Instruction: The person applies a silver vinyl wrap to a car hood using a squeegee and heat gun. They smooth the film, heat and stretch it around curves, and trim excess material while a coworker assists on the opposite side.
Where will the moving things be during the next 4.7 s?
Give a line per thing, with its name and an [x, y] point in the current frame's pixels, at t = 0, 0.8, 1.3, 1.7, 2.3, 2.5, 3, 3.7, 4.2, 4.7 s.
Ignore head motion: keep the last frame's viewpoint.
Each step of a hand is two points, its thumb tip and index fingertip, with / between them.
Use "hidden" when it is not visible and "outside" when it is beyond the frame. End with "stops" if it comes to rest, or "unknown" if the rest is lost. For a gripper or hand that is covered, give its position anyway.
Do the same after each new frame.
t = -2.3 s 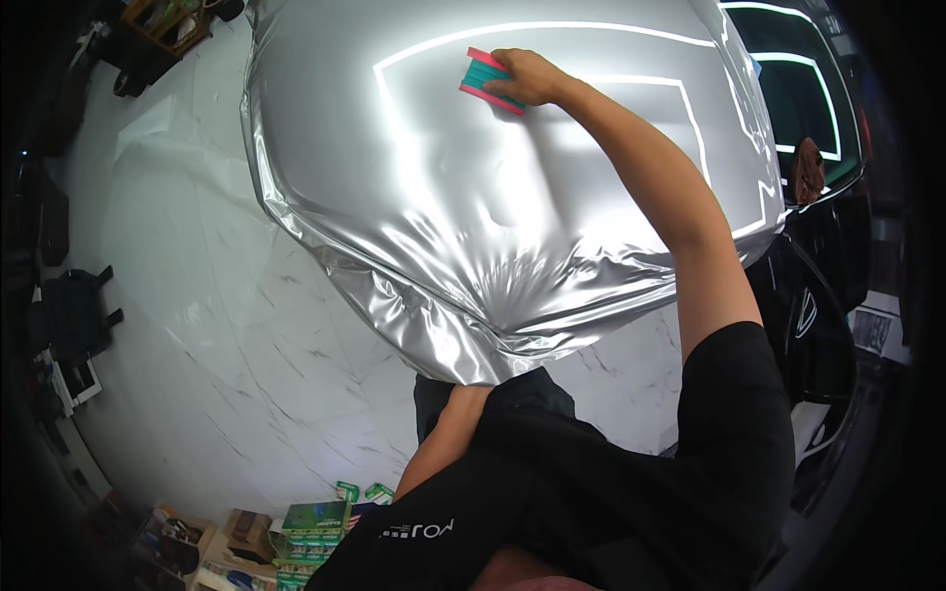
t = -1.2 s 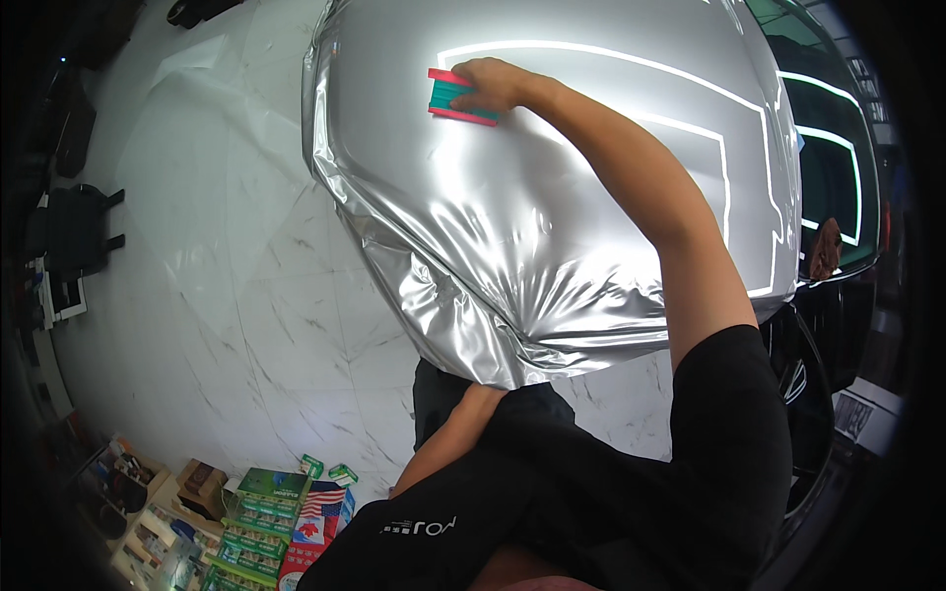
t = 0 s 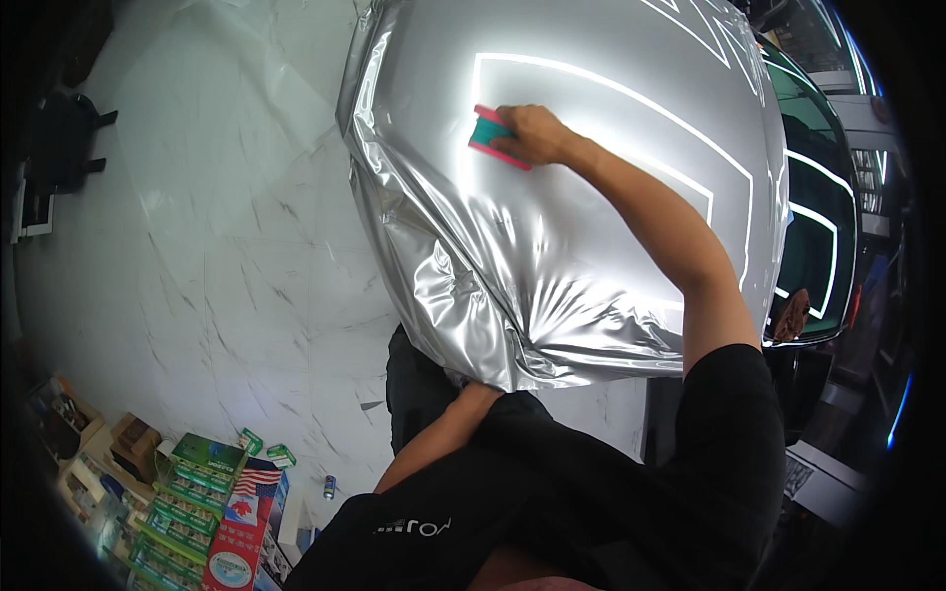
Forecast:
teal and pink squeegee: [500, 137] [477, 89] [438, 149] [421, 99] [418, 112] [464, 86] [413, 102] [445, 107] [430, 111] [430, 116]
silver vinyl wrap sheet: [562, 189] [554, 168] [551, 161] [545, 156] [544, 148] [548, 141] [541, 144] [541, 144] [527, 146] [520, 147]
left hand: [493, 318]/[513, 306] [497, 319]/[517, 307] [498, 319]/[518, 307] [499, 315]/[520, 304] [493, 317]/[513, 308] [488, 334]/[503, 326] [372, 315]/[390, 323] [341, 204]/[348, 209] [367, 104]/[376, 124] [373, 123]/[381, 124]
right hand: [496, 142]/[507, 129] [461, 91]/[483, 90] [429, 152]/[447, 140] [411, 99]/[433, 95] [410, 110]/[433, 105] [448, 82]/[467, 85] [406, 94]/[425, 97] [436, 100]/[457, 109] [422, 104]/[442, 115] [419, 110]/[442, 120]

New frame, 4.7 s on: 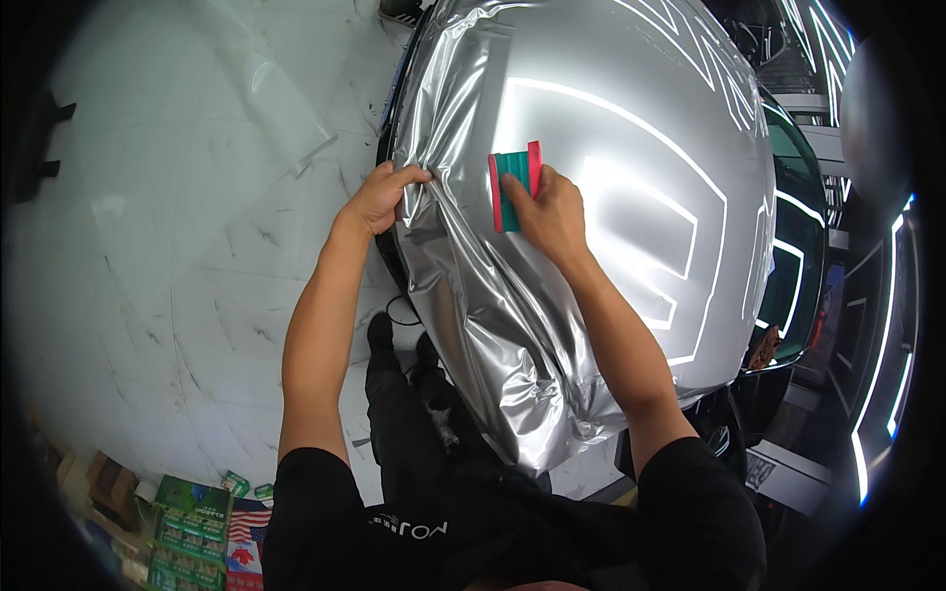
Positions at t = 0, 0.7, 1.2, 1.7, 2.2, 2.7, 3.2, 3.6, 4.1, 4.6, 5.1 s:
teal and pink squeegee: [516, 188] [521, 190] [523, 191] [526, 193] [545, 191] [562, 156] [548, 122] [510, 163] [512, 164] [631, 399] [493, 508]
silver vinyl wrap sheet: [582, 219] [582, 226] [574, 227] [575, 228] [576, 231] [576, 234] [583, 229] [580, 226] [582, 225] [585, 254] [585, 254]
left hand: [424, 173]/[431, 174] [444, 172]/[455, 177] [455, 171]/[460, 179] [458, 159]/[469, 163] [449, 155]/[465, 163] [447, 153]/[456, 176] [450, 150]/[455, 184] [444, 147]/[444, 187] [449, 147]/[428, 185] [380, 210]/[375, 206] [382, 440]/[372, 454]
right hand: [507, 179]/[527, 193] [515, 182]/[530, 195] [516, 184]/[531, 194] [519, 184]/[533, 195] [536, 180]/[553, 196] [552, 145]/[565, 163] [543, 113]/[558, 130] [503, 164]/[531, 169] [506, 168]/[523, 167] [630, 409]/[628, 397] [501, 489]/[486, 501]

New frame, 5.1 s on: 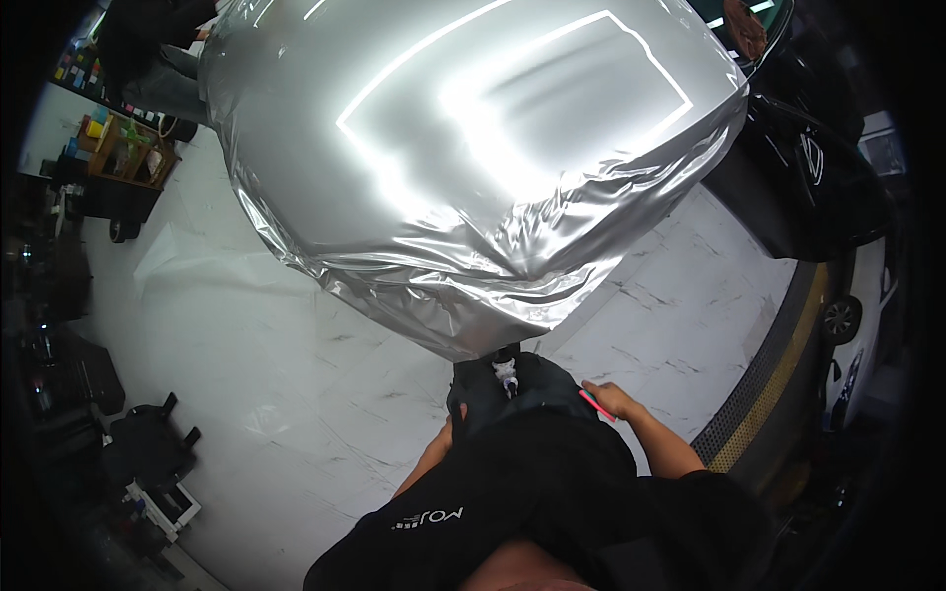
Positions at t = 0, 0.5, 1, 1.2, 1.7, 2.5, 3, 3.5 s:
teal and pink squeegee: [596, 405] [600, 325] [483, 111] [464, 176] [453, 146] [393, 256] [536, 290] [542, 398]
left hand: [466, 405]/[480, 420] [457, 435]/[462, 446] [456, 417]/[461, 430] [452, 416]/[457, 430] [447, 424]/[453, 438] [440, 440]/[446, 452] [389, 363]/[381, 369] [420, 135]/[383, 104]
right hand: [583, 383]/[590, 401] [601, 330]/[598, 325] [500, 119]/[495, 117] [482, 181]/[475, 177] [467, 154]/[461, 149] [408, 260]/[402, 250] [546, 299]/[544, 286] [539, 382]/[537, 395]

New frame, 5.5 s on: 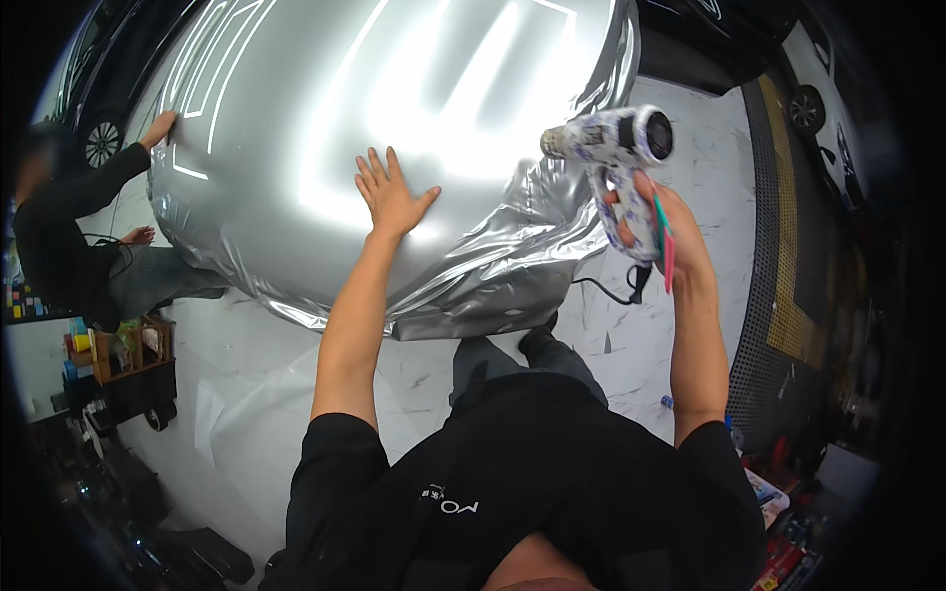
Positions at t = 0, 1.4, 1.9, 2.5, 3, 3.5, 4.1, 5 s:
teal and pink squeegee: [664, 239] [617, 183] [674, 195] [658, 204] [627, 192] [627, 195] [679, 269] [553, 206]
blue and white patterned heat gun: [613, 155] [557, 114] [596, 113] [585, 127] [563, 123] [571, 120] [612, 176] [483, 133]
left hand: [435, 191]/[385, 151] [459, 136]/[412, 103] [471, 141]/[415, 105] [435, 128]/[408, 106] [422, 143]/[398, 116] [471, 131]/[430, 94] [407, 129]/[380, 108] [395, 145]/[362, 124]
right hand: [642, 184]/[615, 195] [576, 125]/[555, 137] [630, 139]/[599, 139] [618, 149]/[590, 153] [588, 129]/[564, 143] [593, 138]/[566, 140] [648, 204]/[618, 209] [508, 147]/[488, 153]

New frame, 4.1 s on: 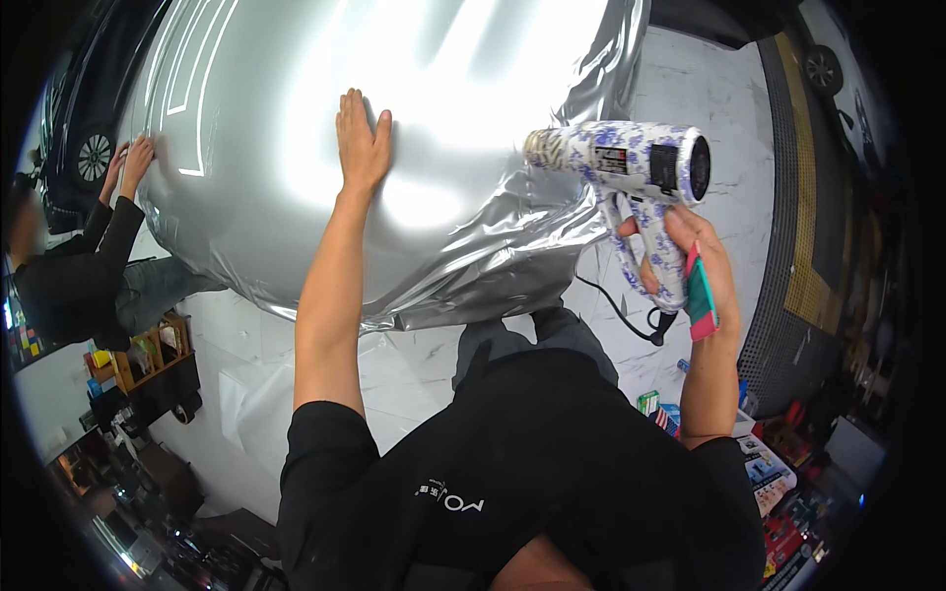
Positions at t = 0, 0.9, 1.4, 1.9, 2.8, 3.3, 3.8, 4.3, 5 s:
teal and pink squeegee: [701, 293] [554, 216] [659, 245] [747, 364] [583, 261] [625, 264] [735, 352] [685, 363] [669, 308]
blue and white patterned heat gun: [628, 177] [424, 143] [525, 129] [714, 261] [498, 164] [516, 152] [724, 275] [684, 342] [679, 309]
left hand: [389, 111]/[357, 90] [378, 130]/[340, 109] [403, 133]/[343, 112] [383, 125]/[334, 112] [393, 130]/[349, 112] [428, 134]/[366, 107] unknown
right hand: [671, 212]/[634, 210] [496, 146]/[475, 148] [611, 166]/[578, 162] [750, 296]/[722, 292] [546, 194]/[524, 200] [587, 185]/[560, 185] [741, 300]/[721, 304] [689, 336]/[679, 335] [668, 296]/[665, 305]

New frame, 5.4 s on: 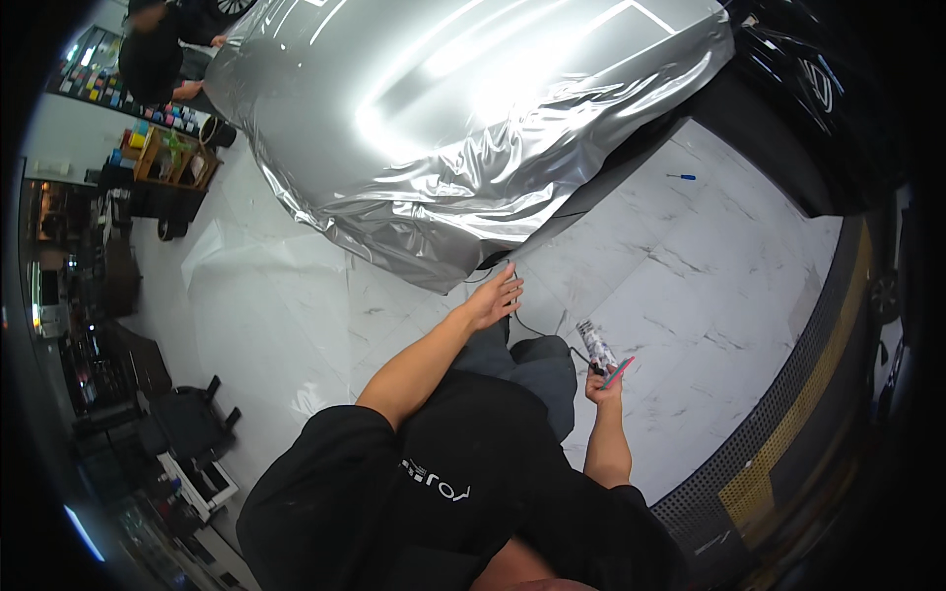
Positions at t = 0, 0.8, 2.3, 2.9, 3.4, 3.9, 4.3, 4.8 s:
teal and pink squeegee: [618, 372] [612, 329] [578, 221] [583, 225] [599, 169] [596, 170] [604, 158] [602, 167]
blue and white patterned heat gun: [597, 352] [597, 323] [563, 295] [563, 295] [563, 295] [563, 295] [563, 295] hidden
silver vinyl wrap sheet: [443, 118] [494, 127] [472, 118] [478, 118] [480, 111] [482, 102] stops
left hand: [508, 264]/[512, 275] [496, 228]/[495, 219] [477, 185]/[492, 167] [480, 185]/[492, 170] [475, 185]/[482, 168] stops
right hand: [611, 361]/[598, 362] [606, 332]/[603, 332] [548, 189]/[551, 196] [548, 200]/[555, 205] [576, 133]/[573, 138] [568, 133]/[575, 143] [587, 120]/[584, 127] [579, 127]/[582, 138]

